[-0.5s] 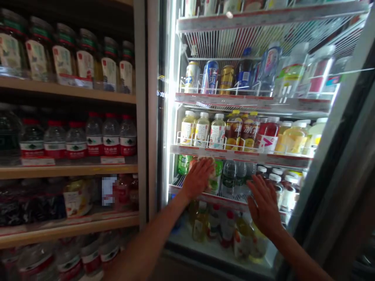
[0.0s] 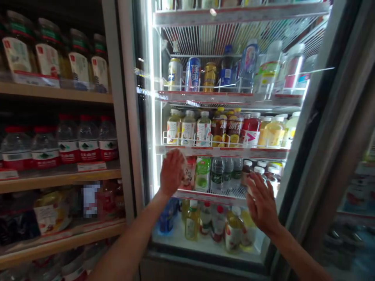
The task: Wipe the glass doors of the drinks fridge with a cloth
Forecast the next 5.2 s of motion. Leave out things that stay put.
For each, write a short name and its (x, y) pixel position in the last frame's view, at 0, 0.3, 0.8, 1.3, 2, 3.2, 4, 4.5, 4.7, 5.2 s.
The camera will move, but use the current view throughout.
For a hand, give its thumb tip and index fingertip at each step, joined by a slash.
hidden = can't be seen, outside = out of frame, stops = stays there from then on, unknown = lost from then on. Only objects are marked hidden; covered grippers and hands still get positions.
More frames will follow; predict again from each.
beige cleaning cloth: (178, 162) (205, 170) (211, 162) (221, 159) (286, 174) (200, 187) (166, 174) (231, 168) (252, 184) (296, 177)
left hand: (183, 170)/(184, 157) (199, 176)/(205, 164) (214, 170)/(213, 154) (192, 181)/(185, 164) (195, 184)/(188, 167) (190, 193)/(185, 176) (152, 203)/(145, 186) (189, 204)/(186, 186) (212, 207)/(211, 187) (222, 206)/(222, 187)
right hand: (248, 194)/(247, 179) (247, 196)/(247, 181) (230, 193)/(227, 179) (229, 175)/(224, 164) (269, 187)/(275, 174) (215, 194)/(205, 183) (176, 184)/(161, 179) (235, 188)/(230, 175) (260, 197)/(253, 183) (283, 193)/(294, 179)

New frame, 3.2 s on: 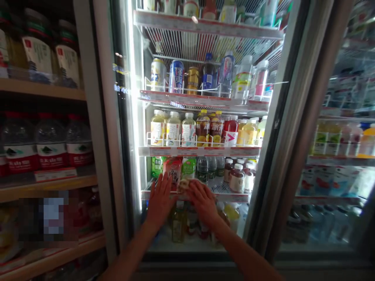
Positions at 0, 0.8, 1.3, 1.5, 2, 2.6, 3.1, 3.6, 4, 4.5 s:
beige cleaning cloth: (186, 187) (150, 176) (214, 166) (233, 180) (267, 171) (203, 187) (179, 165) (153, 183) (172, 173) (190, 165)
left hand: (176, 194)/(171, 177) (135, 209)/(127, 191) (175, 205)/(172, 187) (198, 205)/(196, 186) (207, 203)/(207, 185) (188, 199)/(187, 183) (171, 190)/(165, 175) (153, 193)/(146, 177) (176, 204)/(177, 190) (194, 176)/(188, 162)
right hand: (200, 192)/(190, 183) (161, 186)/(145, 182) (219, 184)/(213, 173) (239, 191)/(234, 179) (257, 185)/(265, 173) (214, 192)/(204, 183) (187, 180)/(179, 171) (164, 191)/(155, 183) (181, 190)/(173, 182) (208, 183)/(197, 177)

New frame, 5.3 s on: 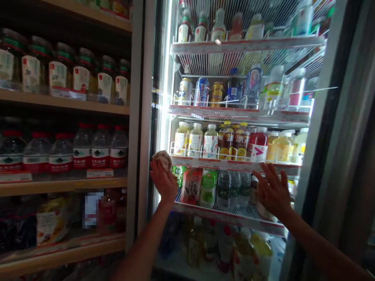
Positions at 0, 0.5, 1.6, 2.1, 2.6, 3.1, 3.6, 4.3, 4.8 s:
beige cleaning cloth: (162, 162) (164, 172) (211, 171) (281, 201) (286, 207) (292, 212) (296, 202) (202, 199) (181, 186)
left hand: (173, 172)/(163, 162) (172, 182)/(166, 170) (212, 190)/(210, 175) (199, 205)/(191, 187) (202, 207)/(193, 190) (202, 208)/(193, 191) (197, 211)/(192, 193) (182, 208)/(171, 191) (167, 209)/(159, 191)
right hand: (256, 184)/(252, 171) (258, 182)/(253, 170) (210, 192)/(206, 174) (266, 203)/(268, 191) unknown

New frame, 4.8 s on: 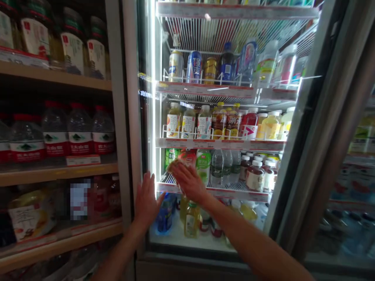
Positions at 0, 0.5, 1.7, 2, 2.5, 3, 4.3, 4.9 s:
beige cleaning cloth: (176, 167) (179, 154) (260, 171) (269, 192) (254, 180) (238, 164) (208, 164) (216, 165)
left hand: (164, 190)/(154, 174) (154, 192)/(148, 175) (206, 192)/(208, 176) (204, 192)/(208, 177) (203, 193)/(207, 177) (201, 194)/(207, 178) (217, 180)/(209, 164) (207, 174)/(209, 161)
right hand: (177, 180)/(169, 172) (179, 174)/(171, 163) (253, 182)/(251, 170) (263, 194)/(267, 182) (250, 188)/(252, 177) (230, 176)/(229, 164) (218, 179)/(217, 165) (234, 169)/(230, 158)

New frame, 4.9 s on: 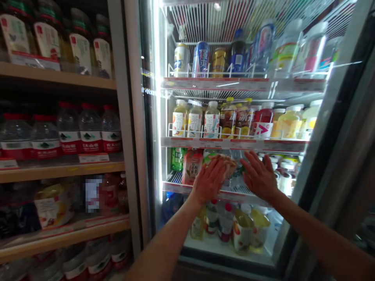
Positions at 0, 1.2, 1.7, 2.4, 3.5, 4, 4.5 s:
beige cleaning cloth: (223, 166) (170, 147) (208, 156) (244, 141) (297, 181) (252, 132) (186, 111)
left hand: (213, 176)/(216, 162) (183, 161)/(173, 148) (203, 167)/(206, 155) (241, 163)/(251, 148) (279, 178)/(303, 175) (237, 148)/(255, 137) (193, 130)/(194, 110)
right hand: (243, 172)/(239, 160) (243, 171)/(236, 159) (265, 192)/(265, 178) (296, 194)/(306, 177) (336, 189)/(357, 170) (304, 165)/(321, 146) (275, 153)/(284, 132)

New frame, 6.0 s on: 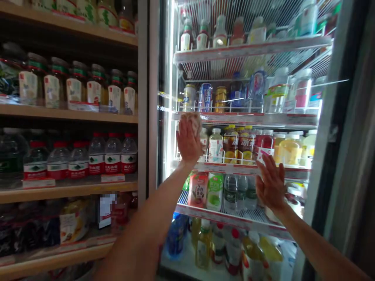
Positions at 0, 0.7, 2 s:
beige cleaning cloth: hidden (205, 151) (279, 135)
right hand: (256, 175)/(258, 160) (242, 179)/(239, 164) (266, 150)/(265, 140)

